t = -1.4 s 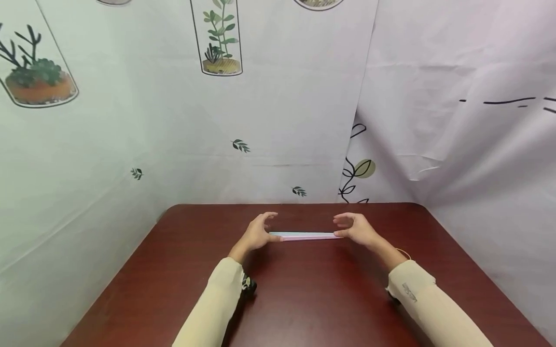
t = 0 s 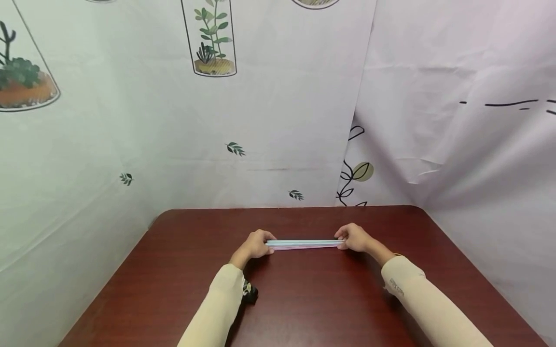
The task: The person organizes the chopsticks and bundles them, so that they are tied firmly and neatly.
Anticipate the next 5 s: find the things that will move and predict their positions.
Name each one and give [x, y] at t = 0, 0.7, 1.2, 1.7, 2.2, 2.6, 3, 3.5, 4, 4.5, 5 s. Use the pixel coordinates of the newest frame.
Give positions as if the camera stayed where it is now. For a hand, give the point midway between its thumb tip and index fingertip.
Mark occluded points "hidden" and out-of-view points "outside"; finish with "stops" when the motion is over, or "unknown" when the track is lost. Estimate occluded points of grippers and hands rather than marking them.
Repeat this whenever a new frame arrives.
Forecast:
bundle of pastel chopsticks: [305, 244] [304, 245] [305, 246] [307, 241] [308, 230] [309, 223] [311, 213] [312, 205] [314, 202] stops
left hand: [271, 249] [270, 251] [270, 252] [270, 248] [270, 239] [272, 227] [275, 218] [276, 210] [276, 206] [277, 206] [281, 206]
right hand: [335, 246] [335, 247] [335, 249] [338, 244] [345, 236] [346, 227] [344, 217] [337, 205] stops

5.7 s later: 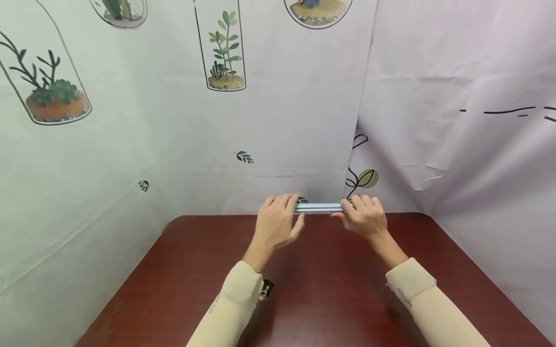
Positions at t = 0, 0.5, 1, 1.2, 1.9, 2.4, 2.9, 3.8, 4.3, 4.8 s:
left hand: [295, 205] [298, 208] [299, 209] [298, 211] [299, 210] [301, 207] [302, 212] [303, 212] [299, 210] [305, 213]
right hand: [338, 209] [337, 210] [336, 211] [336, 211] [337, 208] [338, 205] [338, 209] [339, 209] [351, 193] unknown

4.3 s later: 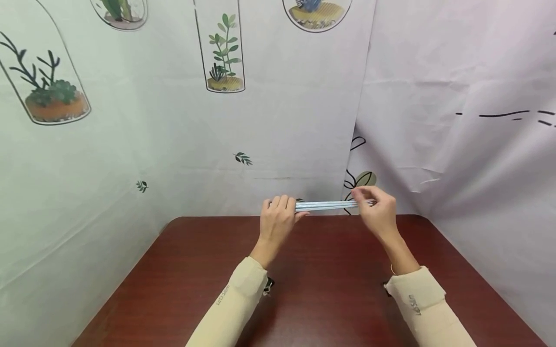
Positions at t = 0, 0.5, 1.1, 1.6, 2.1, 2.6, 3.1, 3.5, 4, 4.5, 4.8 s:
yellow rubber band: [406, 268] [406, 268] [406, 268] [406, 268] [398, 275] [373, 226] [361, 205] [341, 202] [338, 210] [338, 207] [342, 205]

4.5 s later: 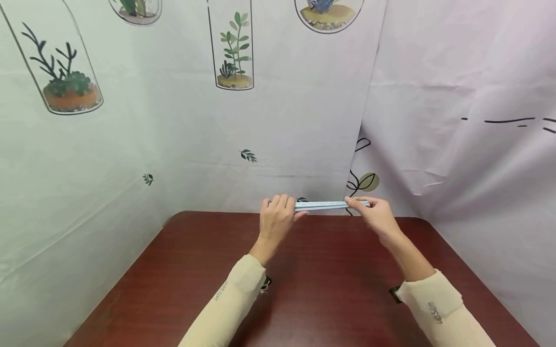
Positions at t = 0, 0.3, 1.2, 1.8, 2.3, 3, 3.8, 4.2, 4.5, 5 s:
yellow rubber band: [347, 204] [352, 203] [343, 216] [355, 208] [355, 204] [355, 205] [349, 211] [346, 211] [346, 211] [337, 211]
left hand: [295, 210] [297, 211] [295, 209] [293, 208] [298, 209] [298, 209] [305, 213] [311, 215] stops
right hand: [346, 203] [343, 204] [335, 221] [352, 206] [354, 203] [354, 206] [347, 212] [341, 216] [344, 217] [335, 218]

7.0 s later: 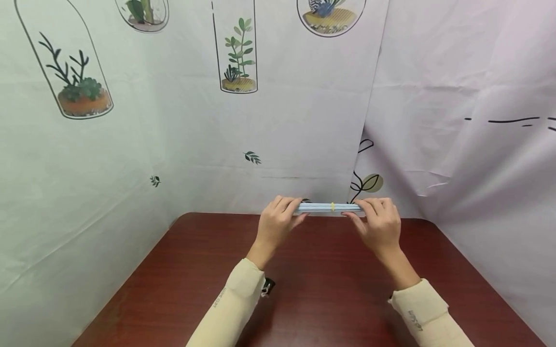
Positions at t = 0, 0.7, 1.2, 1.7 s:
bundle of pastel chopsticks: [328, 208] [324, 217] [320, 225] hidden
yellow rubber band: [333, 207] [329, 217] [324, 226] hidden
left hand: [301, 208] [297, 220] [292, 227] unknown
right hand: [350, 208] [345, 222] [342, 229] unknown

